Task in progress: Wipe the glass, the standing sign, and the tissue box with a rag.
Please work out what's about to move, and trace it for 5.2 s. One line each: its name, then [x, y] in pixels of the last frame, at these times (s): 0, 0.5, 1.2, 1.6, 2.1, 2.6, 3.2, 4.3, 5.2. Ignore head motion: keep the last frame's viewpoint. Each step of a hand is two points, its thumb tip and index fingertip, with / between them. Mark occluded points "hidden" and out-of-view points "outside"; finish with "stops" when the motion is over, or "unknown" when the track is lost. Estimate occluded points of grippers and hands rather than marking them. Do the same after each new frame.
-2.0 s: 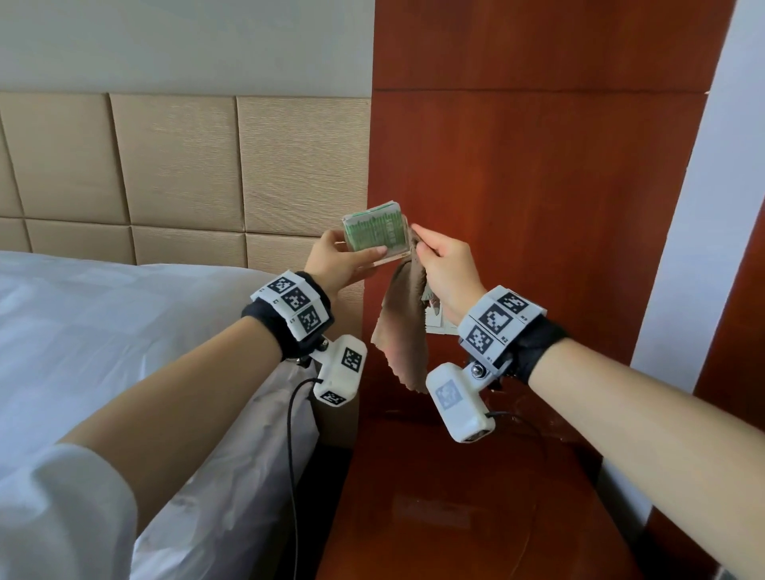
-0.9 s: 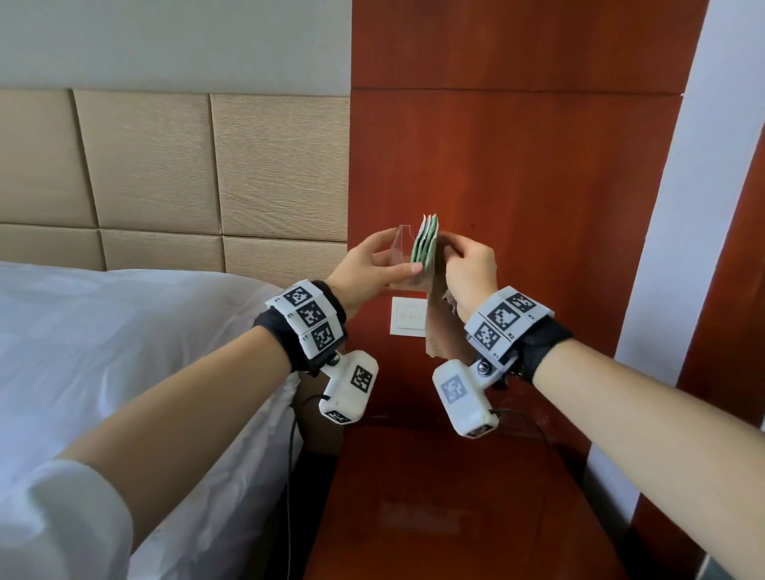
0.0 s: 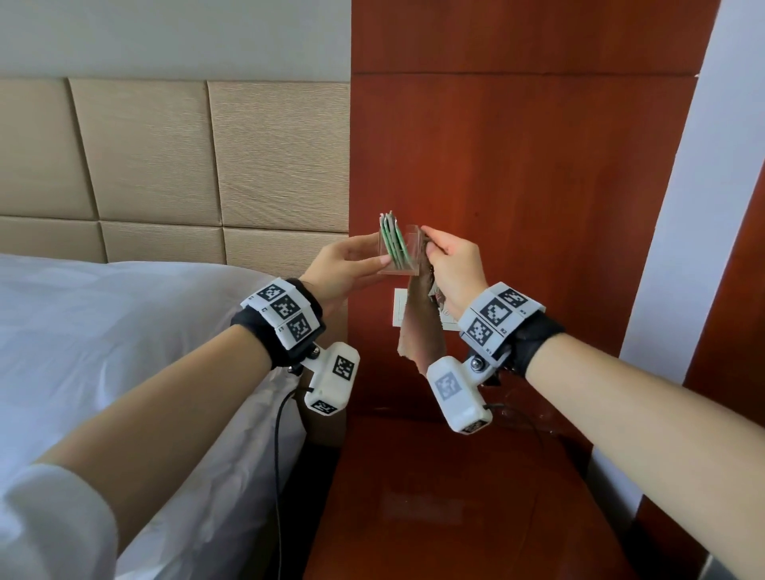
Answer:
clear box of green tissue packets: [398, 246] [397, 245] [430, 249] [421, 261] [457, 312] [452, 373] [425, 406] [415, 444] [402, 420]
brown rag: [421, 313] [419, 327] [454, 332] [459, 348] [558, 455] [540, 538] stops
left hand: [388, 260]/[392, 240] [395, 263]/[382, 228] [441, 269]/[403, 232] [437, 276]/[402, 257] [470, 327]/[441, 306] [462, 386]/[436, 361] [415, 410]/[425, 400] [368, 482]/[357, 444] [370, 508]/[363, 448]
right hand: [430, 243]/[423, 225] [435, 250]/[424, 233] [465, 263]/[458, 251] [480, 279]/[471, 266] [557, 392]/[543, 385] [512, 424]/[515, 425] [453, 403]/[444, 395] [397, 447]/[429, 438] [389, 423]/[423, 413]

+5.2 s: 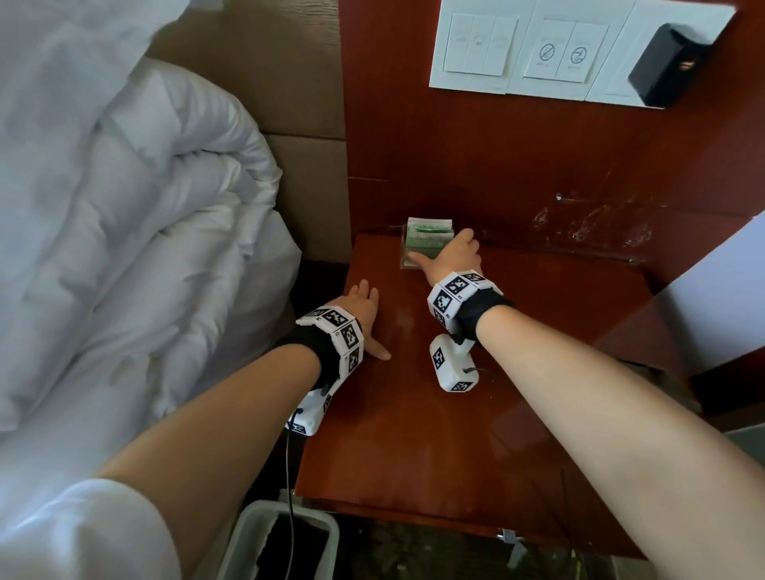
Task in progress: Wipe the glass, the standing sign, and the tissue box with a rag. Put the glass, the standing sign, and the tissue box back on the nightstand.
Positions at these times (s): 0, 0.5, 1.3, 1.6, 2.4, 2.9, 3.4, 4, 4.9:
left hand: [385, 357]/[374, 281] [389, 354]/[371, 280] [99, 14]/[90, 16] unknown
right hand: [411, 252]/[460, 237] [452, 248]/[488, 238] [268, 94]/[278, 116] unknown

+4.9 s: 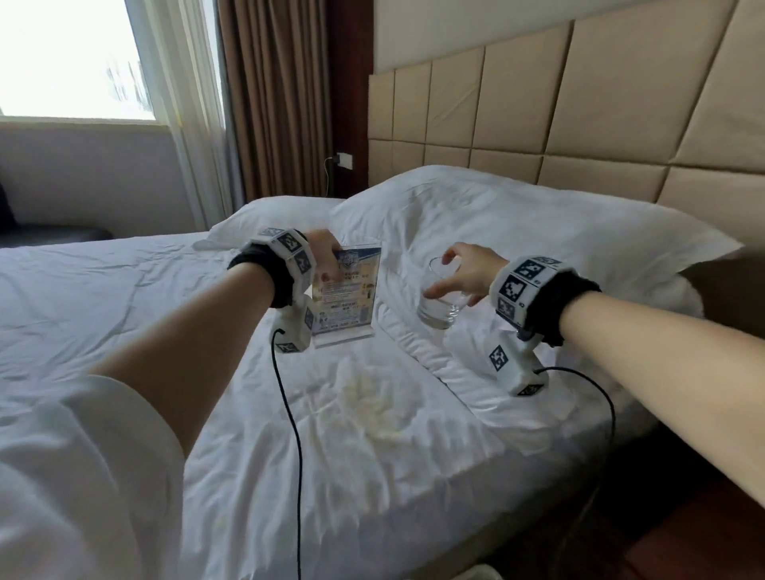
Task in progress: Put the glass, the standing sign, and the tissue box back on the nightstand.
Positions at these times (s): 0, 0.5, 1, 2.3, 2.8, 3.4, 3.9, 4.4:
acrylic standing sign: [345, 293] [588, 212] outside outside outside outside outside outside
clear drinking glass: [442, 294] [722, 235] outside outside outside outside outside outside
left hand: [344, 280]/[339, 273] [574, 195]/[566, 188] outside outside outside outside outside outside
right hand: [422, 294]/[441, 264] [693, 229]/[731, 194] outside outside outside outside outside outside

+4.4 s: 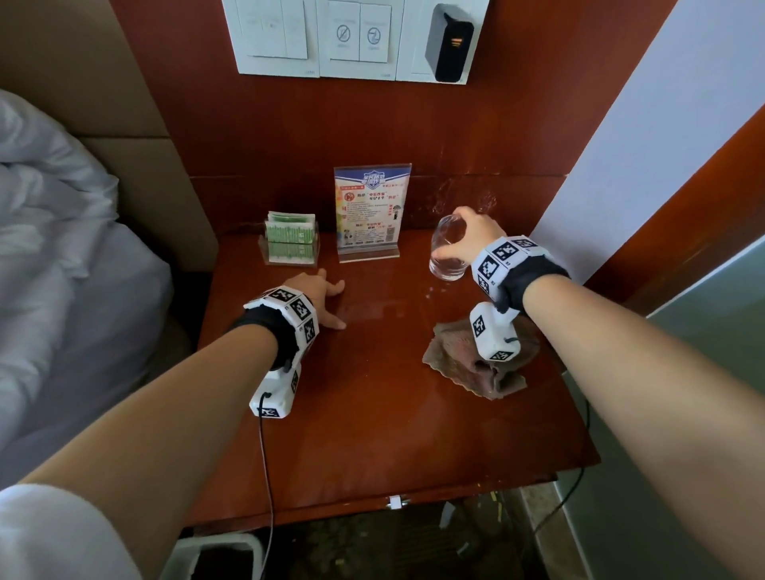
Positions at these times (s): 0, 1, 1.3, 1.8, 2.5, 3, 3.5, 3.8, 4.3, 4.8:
brown rag: [476, 360] [476, 360] [476, 360] [482, 357] [417, 322] [387, 327] [461, 282] [441, 299] [378, 245] [341, 383]
left hand: [344, 325]/[341, 277] [346, 321]/[338, 272] [416, 349]/[404, 315] [443, 353]/[438, 327] [466, 210]/[447, 208] [313, 214]/[308, 185] [331, 228]/[346, 229] [331, 260]/[334, 246] [247, 193]/[258, 186] [248, 402]/[259, 393]
right hand: [431, 254]/[455, 216] [464, 273]/[479, 263] [483, 375]/[509, 365] [514, 362]/[519, 365] [438, 296]/[430, 280] [413, 221]/[416, 223] [478, 121]/[474, 129] [506, 161]/[507, 167] [436, 171]/[432, 175] [408, 399]/[410, 401]

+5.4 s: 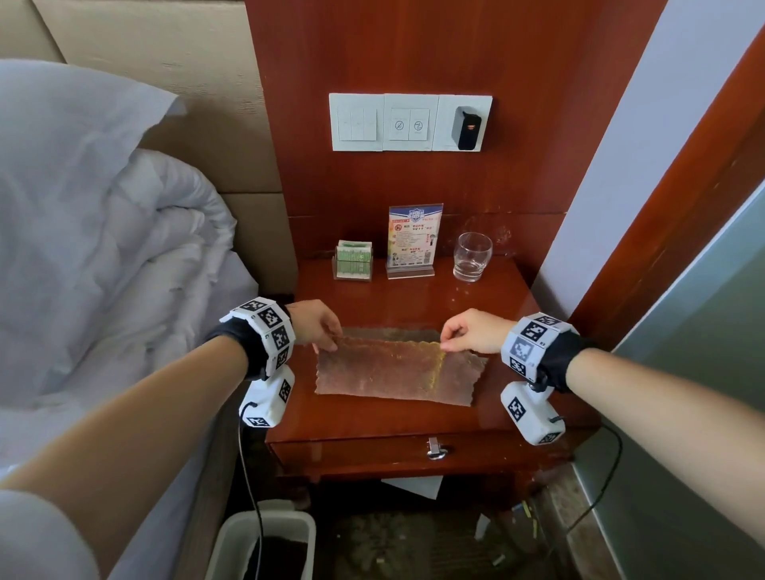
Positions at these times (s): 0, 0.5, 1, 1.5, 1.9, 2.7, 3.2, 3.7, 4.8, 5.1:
brown rag: [394, 367] [390, 357] [393, 357] [395, 391] [406, 386] [394, 382] [403, 380] [429, 388] [344, 383] [350, 379]
left hand: [335, 347]/[341, 339] [338, 351]/[338, 337] [338, 388]/[343, 374] [321, 409]/[341, 404] [331, 346]/[338, 349] [336, 345]/[344, 339] [383, 336]/[388, 326] [450, 343]/[465, 334] [307, 343]/[324, 345] [309, 341]/[320, 339]
right hand: [439, 346]/[441, 347] [424, 331]/[431, 326] [439, 393]/[442, 379] [464, 406]/[455, 408] [480, 342]/[476, 344] [447, 345]/[443, 344] [460, 338]/[467, 340] [455, 382]/[479, 387] [322, 384]/[330, 382] [370, 341]/[384, 340]

